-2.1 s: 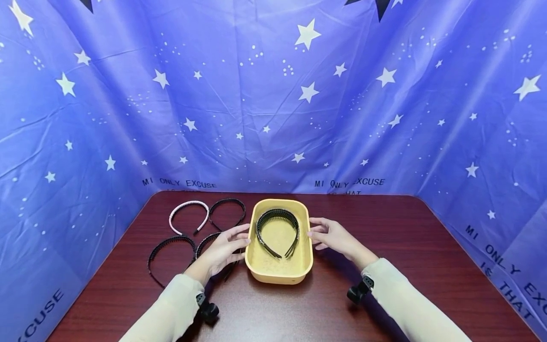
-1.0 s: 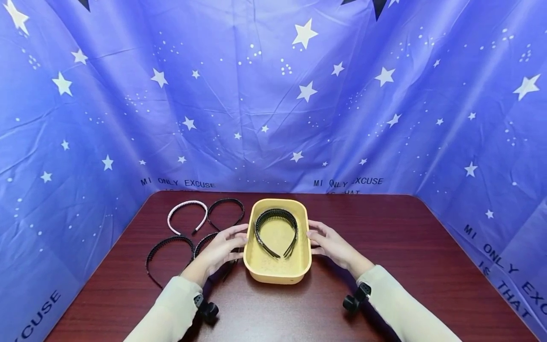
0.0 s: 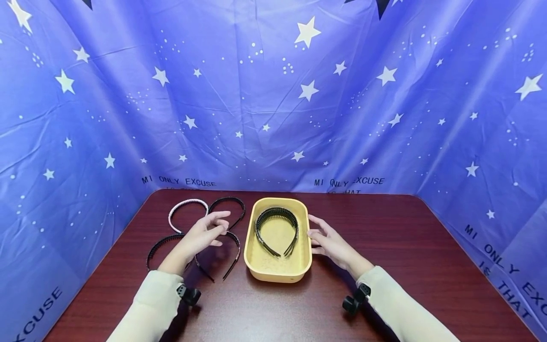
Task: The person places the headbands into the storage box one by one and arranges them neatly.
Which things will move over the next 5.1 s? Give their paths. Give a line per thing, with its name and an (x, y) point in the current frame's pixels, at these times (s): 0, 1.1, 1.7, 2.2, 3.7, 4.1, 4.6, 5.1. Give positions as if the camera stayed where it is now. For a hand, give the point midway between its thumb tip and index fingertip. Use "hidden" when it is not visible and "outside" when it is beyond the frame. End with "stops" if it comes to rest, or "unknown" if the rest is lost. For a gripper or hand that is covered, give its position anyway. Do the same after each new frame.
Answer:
thin black toothed headband with light trim: (217, 254) (217, 254) (218, 254) (217, 253) (221, 231) (227, 228) (239, 225) (255, 226)
left hand: (231, 221) (202, 238) (204, 242) (206, 239) (206, 216) (213, 212) (224, 210) (239, 211)

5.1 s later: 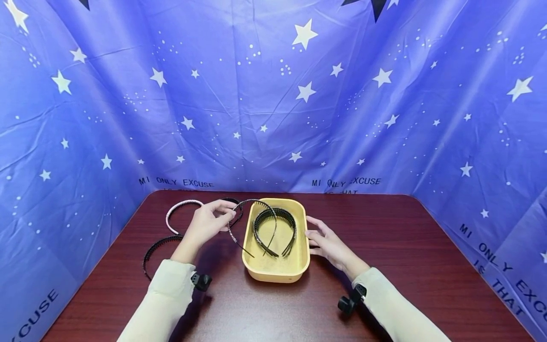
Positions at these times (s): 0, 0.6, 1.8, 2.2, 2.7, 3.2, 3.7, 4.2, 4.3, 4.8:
thin black toothed headband with light trim: (253, 226) (265, 232) (277, 245) stops
left hand: (237, 211) (252, 215) (267, 228) (269, 230) (268, 230) (267, 230) (265, 229) (255, 228) (252, 228) (234, 228)

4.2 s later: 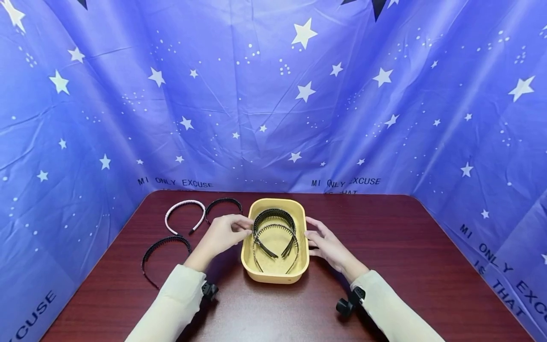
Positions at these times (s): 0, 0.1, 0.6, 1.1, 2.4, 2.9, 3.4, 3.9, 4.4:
left hand: (255, 229) (251, 229) (233, 228) (208, 231) (160, 241) (158, 246) stops

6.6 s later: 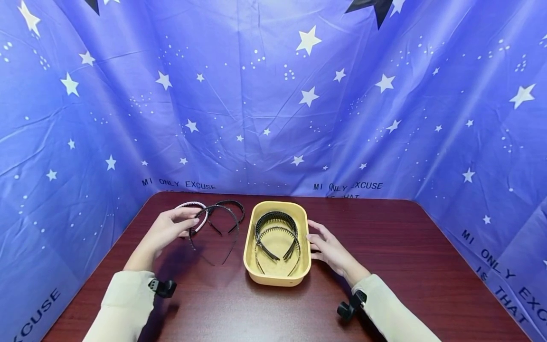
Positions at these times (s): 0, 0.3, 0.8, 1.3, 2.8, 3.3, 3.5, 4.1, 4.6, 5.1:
black toothed headband: (214, 233) (227, 232) (244, 231) (259, 232) (277, 245) stops
left hand: (201, 217) (214, 215) (230, 213) (246, 213) (267, 228) stops

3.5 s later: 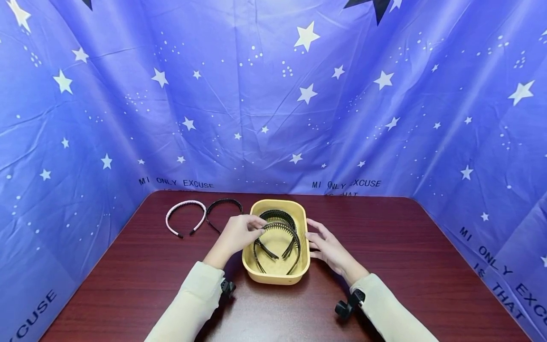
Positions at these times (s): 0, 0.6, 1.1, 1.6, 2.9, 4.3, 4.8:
left hand: (268, 229) (268, 230) (268, 230) (267, 228) (247, 213) (211, 207) (214, 208)

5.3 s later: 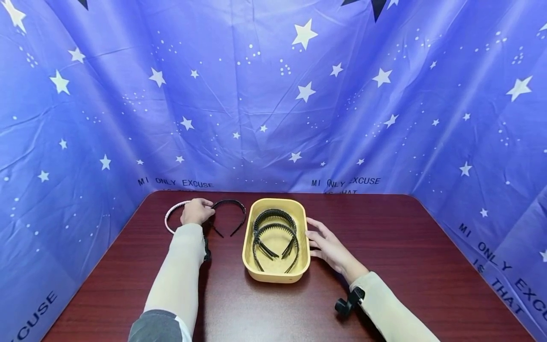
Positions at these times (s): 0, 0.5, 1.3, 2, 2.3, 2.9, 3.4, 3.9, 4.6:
black toothed headband: (227, 217) (226, 217) (227, 213) (225, 210) (225, 207) (228, 203) (233, 200) (241, 197) (251, 201)
left hand: (214, 209) (215, 206) (217, 201) (217, 195) (217, 191) (217, 187) (222, 183) (228, 182) (238, 183)

